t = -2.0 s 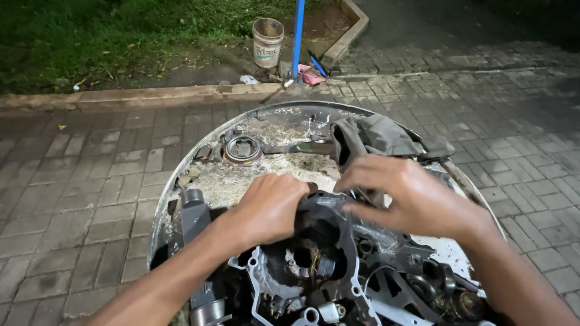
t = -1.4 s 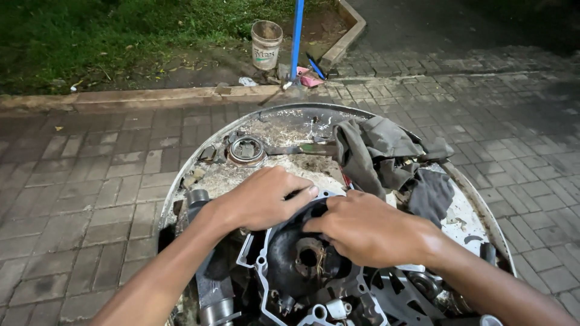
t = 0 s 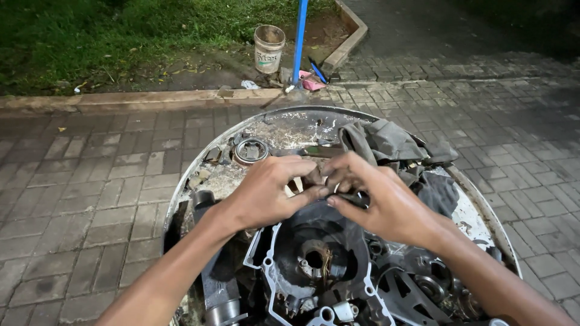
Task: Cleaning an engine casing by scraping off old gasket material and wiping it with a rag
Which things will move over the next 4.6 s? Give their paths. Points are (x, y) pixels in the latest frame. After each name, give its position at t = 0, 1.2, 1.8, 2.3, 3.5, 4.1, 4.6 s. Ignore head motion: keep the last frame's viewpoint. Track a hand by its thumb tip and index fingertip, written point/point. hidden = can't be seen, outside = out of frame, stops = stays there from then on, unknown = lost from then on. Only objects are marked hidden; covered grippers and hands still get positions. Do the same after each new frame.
small dark piece of sandpaper: (349, 195) (332, 188) (333, 196) (330, 200) (330, 201) (331, 201) (332, 186)
left hand: (321, 193)/(315, 190) (297, 206)/(288, 213) (305, 210)/(288, 217) (305, 206)/(283, 213) (308, 206)/(286, 215) (308, 205)/(289, 216) (309, 204)/(283, 216)
right hand: (333, 202)/(325, 171) (331, 201)/(326, 169) (336, 206)/(323, 167) (326, 213)/(315, 171) (326, 216)/(314, 169) (327, 217)/(315, 168) (326, 206)/(327, 167)

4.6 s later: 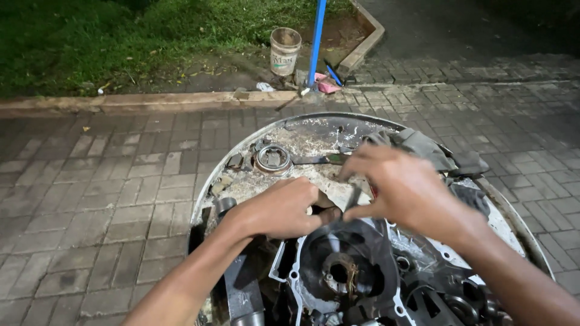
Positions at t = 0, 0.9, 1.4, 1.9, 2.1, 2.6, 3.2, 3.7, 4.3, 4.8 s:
small dark piece of sandpaper: (353, 199) (349, 199) (354, 202) (360, 205) (366, 204) (381, 201) (375, 195) (373, 196) (374, 199) (375, 202)
left hand: (331, 220)/(303, 232) (330, 218)/(332, 218) (329, 217)/(332, 216) (325, 215)/(313, 226) (326, 208)/(294, 224) (327, 198)/(321, 214) (320, 211)/(332, 202) (334, 179)/(332, 192) (334, 197)/(326, 205) (335, 205)/(330, 207)
right hand: (347, 221)/(348, 179) (361, 204)/(335, 194) (342, 211)/(334, 207) (350, 222)/(339, 209) (345, 221)/(337, 209) (366, 213)/(359, 209) (371, 196)/(368, 194) (361, 202)/(348, 205) (387, 205)/(383, 207) (398, 205)/(358, 199)

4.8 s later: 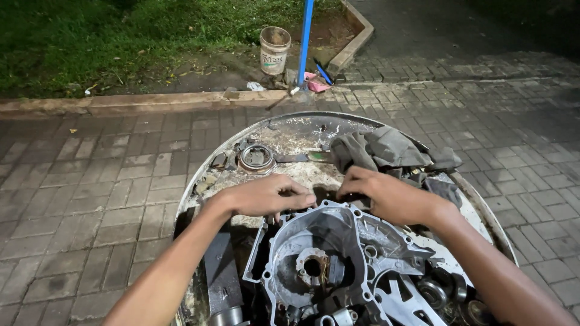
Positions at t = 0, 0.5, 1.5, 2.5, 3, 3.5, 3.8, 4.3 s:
small dark piece of sandpaper: (353, 198) (361, 182) hidden (324, 209) (316, 214) (323, 206) (316, 189) (337, 202)
left hand: (312, 201)/(311, 204) (311, 201)/(309, 204) (293, 207)/(301, 210) (299, 213)/(307, 209) (295, 208)/(303, 203) (299, 213)/(305, 209) (301, 211)/(300, 211) (298, 213)/(305, 210)
right hand: (376, 201)/(337, 196) (350, 196)/(349, 188) (327, 228)/(319, 199) (321, 221)/(318, 185) (316, 227)/(307, 199) (320, 222)/(318, 193) (316, 202)/(317, 180) (336, 211)/(325, 203)

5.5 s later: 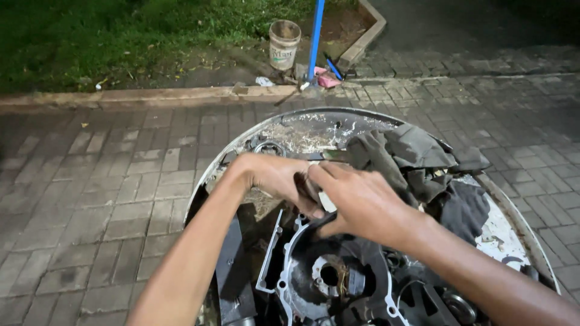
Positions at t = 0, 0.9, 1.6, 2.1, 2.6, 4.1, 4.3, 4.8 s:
grey rag: (395, 158) (395, 158) (395, 158) (395, 158) (395, 158) (519, 243) (508, 285) (511, 293)
small dark piece of sandpaper: (324, 220) (322, 217) (333, 213) (327, 218) (342, 210) hidden hidden hidden
left hand: (316, 215)/(321, 211) (315, 210)/(303, 199) (314, 217)/(292, 206) (314, 216)/(302, 212) (318, 217)/(303, 217) (320, 215)/(325, 210) stops
right hand: (322, 234)/(312, 175) (319, 238)/(278, 148) (328, 233)/(289, 155) (328, 235)/(284, 157) (329, 228)/(307, 156) (550, 233)/(570, 244) (530, 284)/(545, 298) (505, 102)/(504, 116)

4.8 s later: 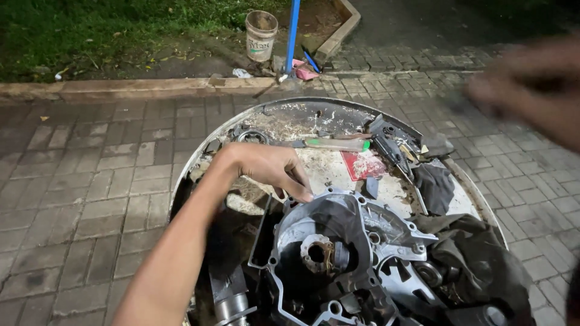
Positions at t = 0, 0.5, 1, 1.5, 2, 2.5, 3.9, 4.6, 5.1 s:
small dark piece of sandpaper: hidden (346, 79) (331, 205) (324, 185) (312, 203) (320, 200) (313, 202) (310, 204) (319, 199)
left hand: (304, 204)/(307, 197) (303, 202)/(306, 193) (301, 199)/(306, 195) (298, 195)/(301, 194) (291, 193)/(297, 192) (287, 191)/(292, 192) (290, 207)/(295, 200) stops
right hand: (472, 90)/(470, 103) (361, 66)/(351, 86) (320, 222)/(318, 213) (311, 197)/(316, 191) (313, 212)/(308, 193) (314, 213)/(307, 186) (307, 221)/(298, 166) (303, 221)/(283, 159) (306, 217)/(292, 144)

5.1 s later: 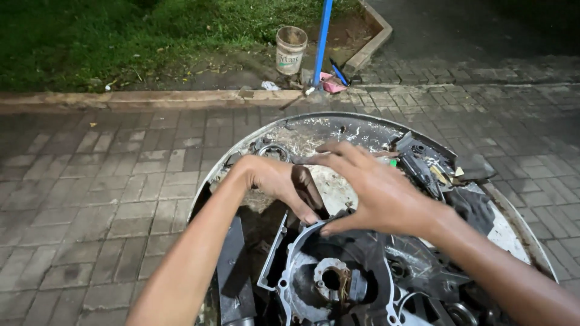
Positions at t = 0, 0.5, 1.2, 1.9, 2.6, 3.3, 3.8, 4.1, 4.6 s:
small dark piece of sandpaper: (337, 217) (341, 215) (342, 211) (338, 220) (335, 217) (340, 215) (344, 211) (350, 212) (353, 209)
left hand: (307, 219)/(310, 217) (309, 220)/(315, 218) (309, 221)/(309, 220) (313, 223)/(294, 211) (308, 219)/(317, 206) (312, 221)/(314, 215) (311, 219)/(316, 214) (313, 219)/(322, 214) (311, 220)/(321, 215)
right hand: (322, 235)/(313, 159) (333, 235)/(309, 155) (335, 233)/(318, 149) (330, 237)/(304, 163) (328, 233)/(305, 162) (333, 228)/(340, 209) (333, 225)/(348, 209) (336, 226)/(350, 211) (342, 220)/(350, 207)

